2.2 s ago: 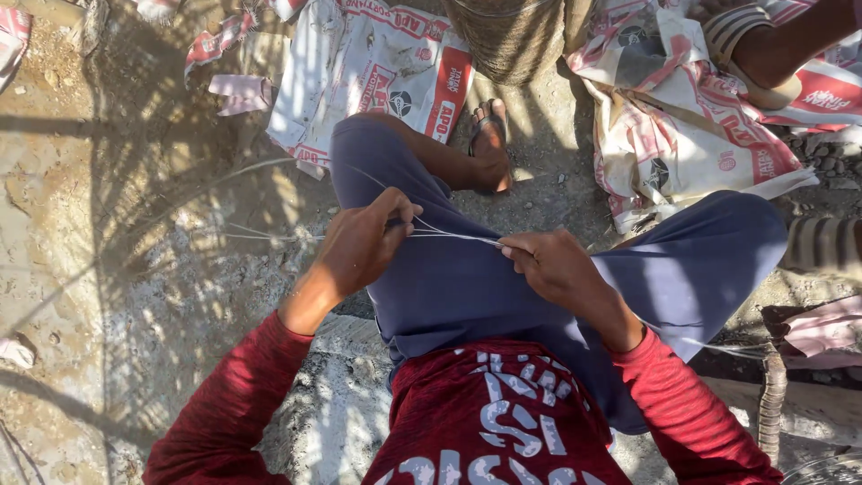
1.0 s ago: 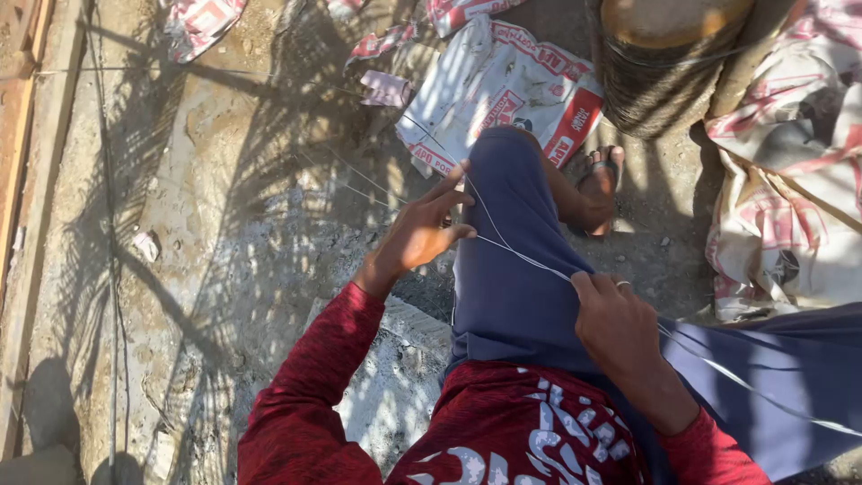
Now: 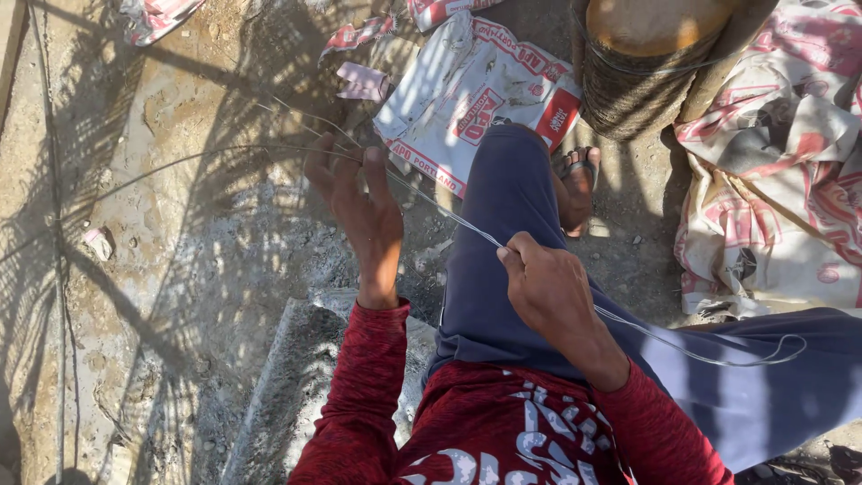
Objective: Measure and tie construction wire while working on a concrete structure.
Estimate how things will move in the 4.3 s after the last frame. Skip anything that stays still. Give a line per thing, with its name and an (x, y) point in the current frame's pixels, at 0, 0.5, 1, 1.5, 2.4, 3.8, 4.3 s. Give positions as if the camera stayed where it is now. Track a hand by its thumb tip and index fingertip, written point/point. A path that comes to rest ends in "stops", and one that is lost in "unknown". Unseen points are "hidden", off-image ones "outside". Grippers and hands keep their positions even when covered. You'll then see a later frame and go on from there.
twisted tie wire strands: (482, 234) (478, 221) (482, 247) (432, 179) (542, 236) (636, 290) (650, 268)
left hand: (385, 154)/(380, 160) (346, 138)/(358, 135) (373, 128)/(380, 124) (158, 128)/(207, 128) (528, 231)/(544, 255) (679, 301)/(698, 275) (678, 277)/(695, 255)
right hand: (504, 250)/(511, 263) (495, 243)/(500, 257) (512, 271)/(519, 285) (498, 169)/(494, 150) (704, 163)/(662, 190) (813, 238)/(796, 267) (766, 296)/(804, 263)

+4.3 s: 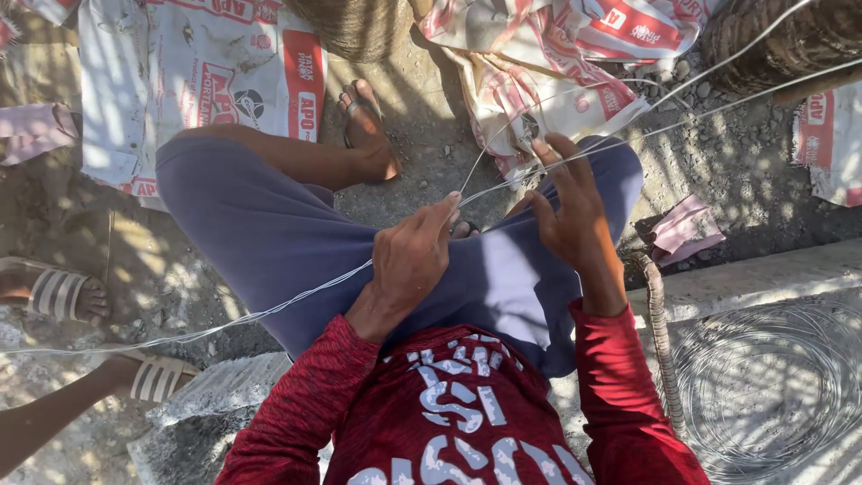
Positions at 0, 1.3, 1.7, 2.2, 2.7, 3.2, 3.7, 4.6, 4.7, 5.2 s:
twisted tie wire strands: (431, 224) (471, 243) (488, 244) (495, 260) (545, 240) (526, 240) (532, 240) (528, 224) (532, 228) (528, 232)
left hand: (455, 221)/(456, 196) (477, 251)/(483, 239) (483, 252)/(488, 236) (496, 269)/(495, 261) (543, 242)/(539, 249) (540, 233)/(539, 245) (538, 226)/(541, 248) (536, 214)/(537, 237) stops
right hand: (527, 193)/(535, 153) (583, 203)/(573, 191) (597, 210)/(588, 196) (598, 236)/(587, 234) (603, 234)/(612, 218) (589, 223)/(583, 229) (580, 209)/(594, 202) (611, 187)/(606, 165) (608, 186)/(606, 168) (600, 219)/(602, 216)

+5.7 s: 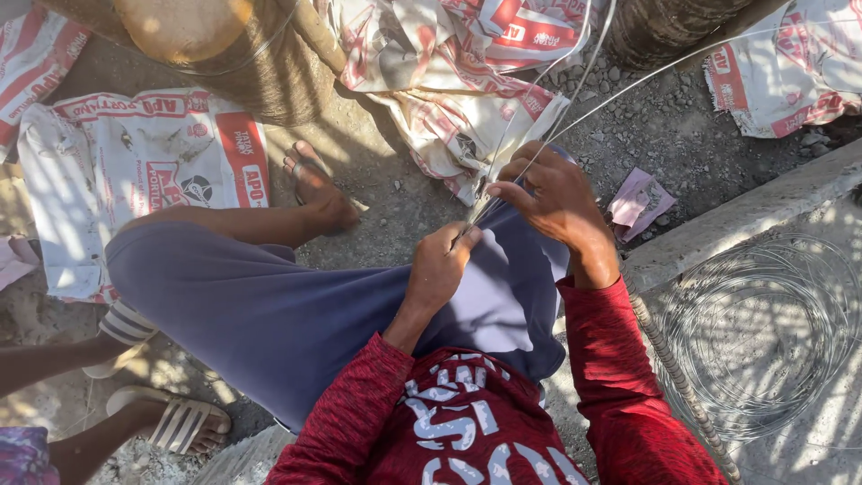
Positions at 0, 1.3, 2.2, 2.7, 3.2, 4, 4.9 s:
twisted tie wire strands: (465, 229) (485, 240) (459, 225) (481, 246) (508, 227) (510, 226) (535, 226)
left hand: (481, 232)/(476, 238) (484, 244)/(481, 250) (446, 230)/(449, 253) (483, 251)/(478, 253) (505, 228)/(502, 231) (504, 229)/(499, 232) (531, 232)/(529, 233)
right hand: (491, 191)/(504, 179) (513, 181)/(514, 176) (558, 188)/(544, 185) (543, 148)/(527, 153) (585, 170)/(566, 160) (611, 185)/(602, 174) (570, 182)/(573, 163)

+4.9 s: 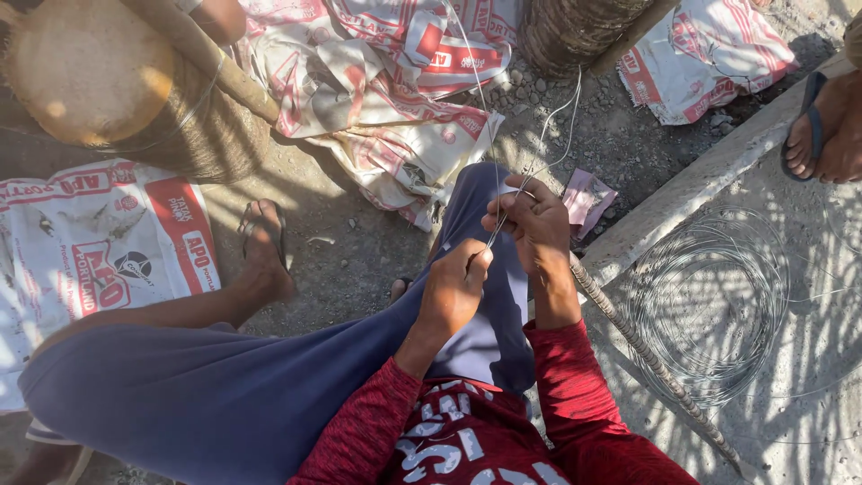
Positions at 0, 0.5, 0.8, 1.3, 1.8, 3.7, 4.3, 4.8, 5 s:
twisted tie wire strands: (489, 244) (499, 249) (506, 262) (503, 251) (495, 263) (519, 266) (517, 287) (517, 300) (509, 290)
left hand: (486, 251)/(485, 252) (492, 254)/(488, 272) (498, 265)/(495, 290) (496, 261)/(494, 260) (489, 273)/(484, 276) (528, 282)/(510, 288) (516, 296)/(512, 323) (523, 313)/(515, 330) (509, 302)/(504, 318)
right hand: (511, 196)/(510, 178) (552, 193)/(513, 184) (544, 175)/(520, 170) (593, 223)/(588, 216) (528, 201)/(538, 198) (522, 208)/(523, 201) (557, 223)/(529, 220) (539, 224)/(524, 231) (566, 240)/(550, 240)

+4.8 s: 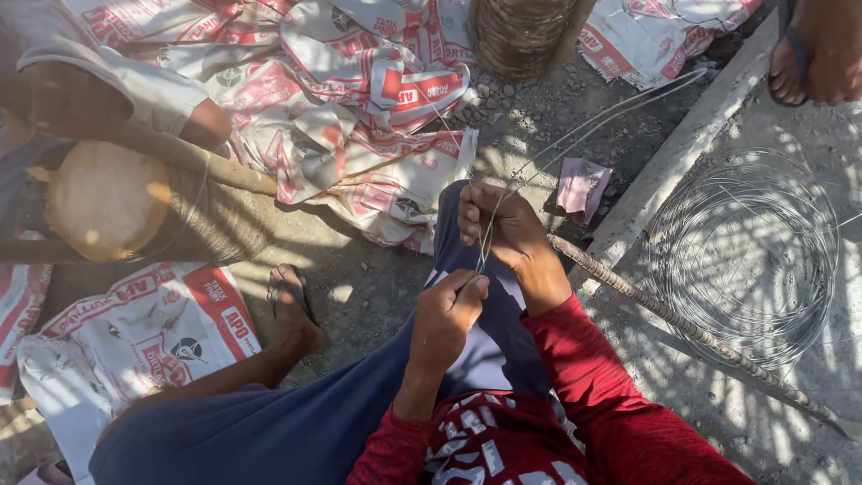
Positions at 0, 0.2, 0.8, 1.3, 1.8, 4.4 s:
twisted tie wire strands: (480, 269) (473, 262) (493, 235) (490, 241) (489, 244) (503, 244)
left hand: (483, 280)/(483, 298) (469, 272)/(471, 290) (490, 240)/(495, 242) (492, 248)/(492, 251) (486, 250)/(489, 250) (468, 247)/(472, 263)
right hand: (484, 192)/(472, 202) (520, 199)/(505, 205) (519, 210)/(516, 199) (506, 209)/(495, 186) (503, 207)/(496, 192) (573, 163)/(568, 149)

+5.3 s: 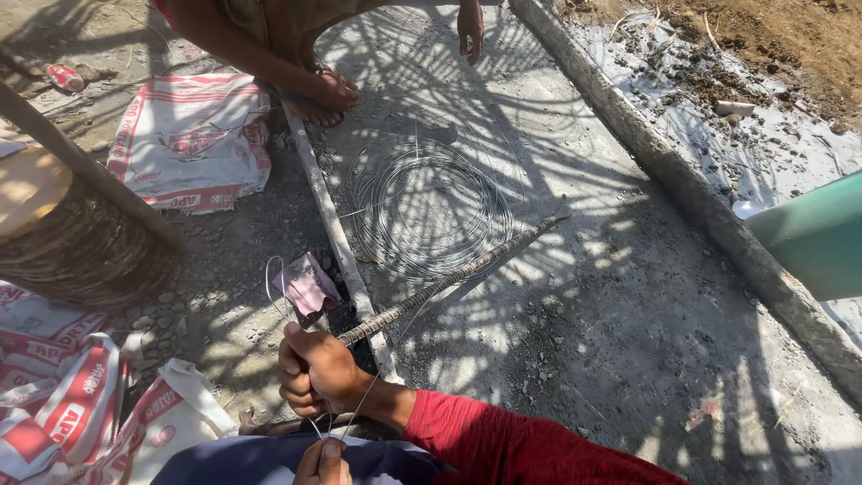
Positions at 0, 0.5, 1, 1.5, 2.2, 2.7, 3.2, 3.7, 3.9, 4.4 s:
twisted tie wire strands: (327, 432) (333, 435) (329, 436) outside (373, 447) (346, 462) (358, 454) (339, 418) (339, 427) hidden
right hand: (295, 320)/(296, 365) (290, 319)/(312, 354) (312, 278)/(321, 310) (329, 439)/(298, 434) (328, 403)/(325, 423) (318, 408)/(299, 389) (329, 378)/(321, 387) (304, 388)/(297, 395) (300, 402)/(288, 412) (312, 412)/(316, 427)

